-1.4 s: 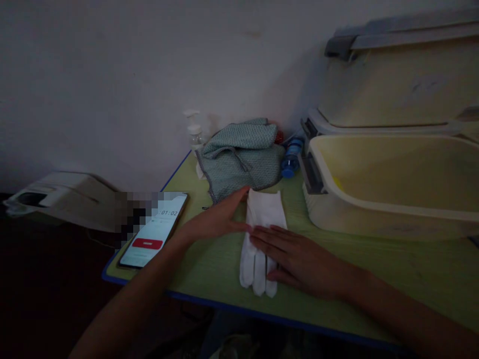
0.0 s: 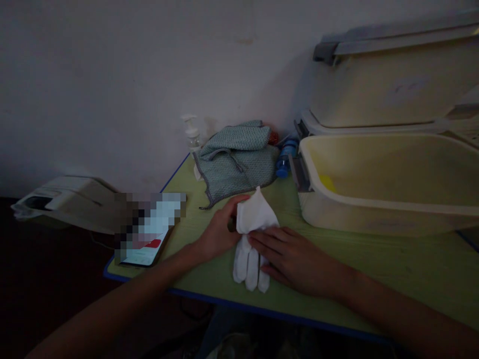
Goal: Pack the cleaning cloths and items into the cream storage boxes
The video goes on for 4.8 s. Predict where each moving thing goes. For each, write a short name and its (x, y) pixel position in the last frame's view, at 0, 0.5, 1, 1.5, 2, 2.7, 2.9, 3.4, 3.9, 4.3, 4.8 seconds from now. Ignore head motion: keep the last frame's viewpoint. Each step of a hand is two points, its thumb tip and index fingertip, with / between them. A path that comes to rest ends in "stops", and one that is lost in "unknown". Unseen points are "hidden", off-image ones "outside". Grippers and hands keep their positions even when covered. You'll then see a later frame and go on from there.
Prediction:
white cotton glove: (253, 237) (260, 251) (261, 260) (259, 259) (261, 263) (268, 266) (272, 261) (271, 263) (264, 267) stops
left hand: (248, 230)/(249, 199) (245, 235)/(260, 216) (251, 240)/(252, 245) (245, 236)/(248, 243) (244, 243)/(247, 251) (269, 249)/(274, 224) (270, 262)/(271, 227) (275, 287)/(272, 229) (277, 296)/(274, 229) (275, 291)/(270, 230) (271, 290)/(283, 240)
right hand: (260, 266)/(249, 241) (282, 233)/(271, 215) (285, 237)/(278, 247) (277, 238)/(277, 245) (274, 240)/(277, 249) (285, 237)/(281, 247) (283, 238)/(280, 246) (282, 251)/(283, 251) (272, 251)/(260, 231) (269, 271)/(260, 229) (266, 277)/(259, 241)

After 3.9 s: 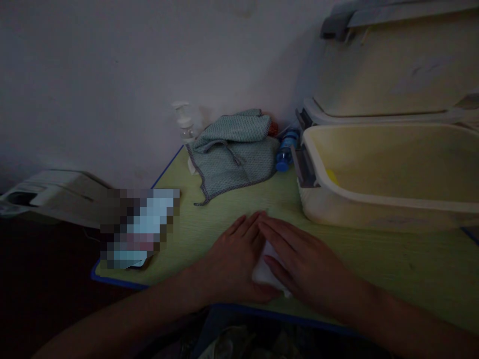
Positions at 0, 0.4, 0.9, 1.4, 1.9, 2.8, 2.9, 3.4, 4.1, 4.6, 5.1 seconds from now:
white cotton glove: (263, 266) (263, 264) (263, 265) (263, 263) (264, 264) (262, 262) (262, 263) (263, 258) (258, 244) (269, 246) (271, 249)
left hand: (277, 295)/(273, 226) (274, 290)/(269, 226) (270, 289)/(283, 238) (271, 284)/(267, 225) (246, 283)/(266, 248) (247, 261)/(243, 233) (249, 259)/(242, 233) (251, 254)/(250, 242) (250, 276)/(262, 264) (266, 262)/(275, 244) (278, 266)/(277, 221)
right hand: (272, 250)/(259, 229) (267, 269)/(258, 226) (265, 276)/(257, 239) (266, 275)/(259, 232) (286, 265)/(263, 245) (276, 253)/(266, 226) (277, 254)/(266, 226) (280, 247)/(275, 239) (279, 237)/(265, 232) (284, 230)/(266, 226) (300, 222)/(274, 218)

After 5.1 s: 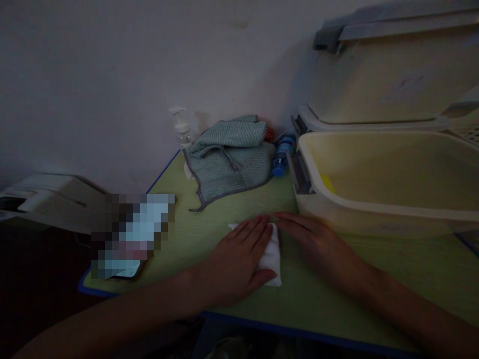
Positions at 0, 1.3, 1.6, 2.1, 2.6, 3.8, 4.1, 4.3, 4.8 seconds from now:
white cotton glove: (268, 256) (253, 256) (253, 257) (254, 259) (254, 255) (255, 267) (251, 268) (250, 268) (252, 263)
left hand: (275, 274)/(273, 227) (245, 244)/(246, 226) (245, 245)/(244, 232) (246, 246)/(251, 231) (242, 242)/(254, 235) (246, 265)/(238, 273) (225, 276)/(239, 277) (209, 293)/(244, 274) (207, 299)/(244, 273)
right hand: (296, 228)/(270, 224) (271, 246)/(265, 222) (269, 248)/(262, 222) (270, 254)/(260, 217) (271, 251)/(256, 234) (263, 271)/(267, 282) (274, 290)/(270, 286) (267, 284)/(271, 288) (258, 291)/(255, 254)

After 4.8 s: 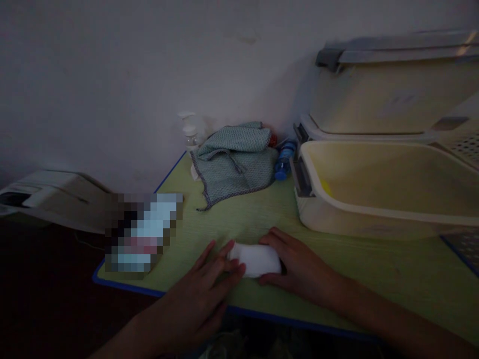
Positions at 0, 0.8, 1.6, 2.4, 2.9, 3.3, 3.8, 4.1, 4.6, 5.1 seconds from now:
white cotton glove: (255, 260) (256, 261) (258, 249) (261, 244) (263, 246) (261, 256) (260, 260) (259, 259) (261, 253) (263, 254)
left hand: (213, 292)/(248, 269) (244, 260)/(252, 250) (238, 242)/(237, 246) (232, 240)/(240, 235) (231, 246)/(234, 252) (236, 257)/(245, 257) (231, 256)/(239, 268) (233, 252)/(233, 261) (235, 254)/(239, 254) (229, 253)/(242, 251)
right hand: (261, 286)/(258, 252) (269, 270)/(263, 262) (268, 247)/(270, 247) (271, 239)/(271, 237) (271, 238)/(271, 236) (270, 249)/(268, 244) (268, 253)/(267, 248) (269, 251)/(269, 246) (270, 247)/(271, 242) (270, 247)/(271, 241)

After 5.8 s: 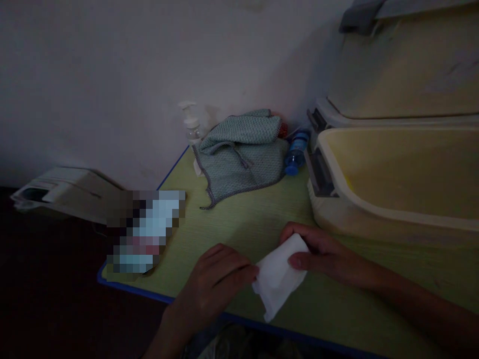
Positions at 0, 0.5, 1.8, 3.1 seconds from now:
white cotton glove: (279, 275) (276, 270) (274, 271) (279, 257)
left hand: (249, 280)/(257, 276) (237, 265)/(249, 266) (265, 279)/(267, 256) (275, 272)/(272, 259)
right hand: (288, 260)/(286, 251) (288, 255)/(286, 245) (291, 275)/(273, 268) (291, 272)/(289, 250)

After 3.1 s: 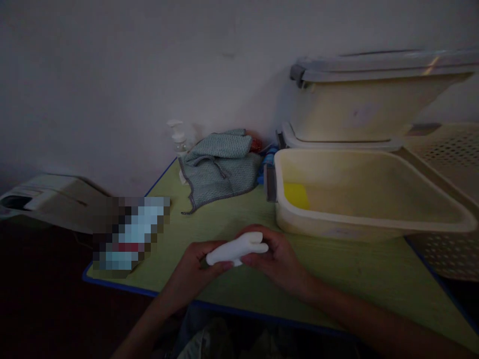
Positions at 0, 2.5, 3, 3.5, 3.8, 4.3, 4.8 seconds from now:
white cotton glove: (237, 249) (325, 213) (324, 220) (322, 218) (323, 216) (322, 200) (322, 200)
right hand: (240, 257)/(244, 242) (329, 221)/(330, 213) (321, 220)/(321, 218) (321, 222)/(323, 216) (327, 219)/(326, 216) (331, 198)/(318, 190) (244, 251)/(242, 255)

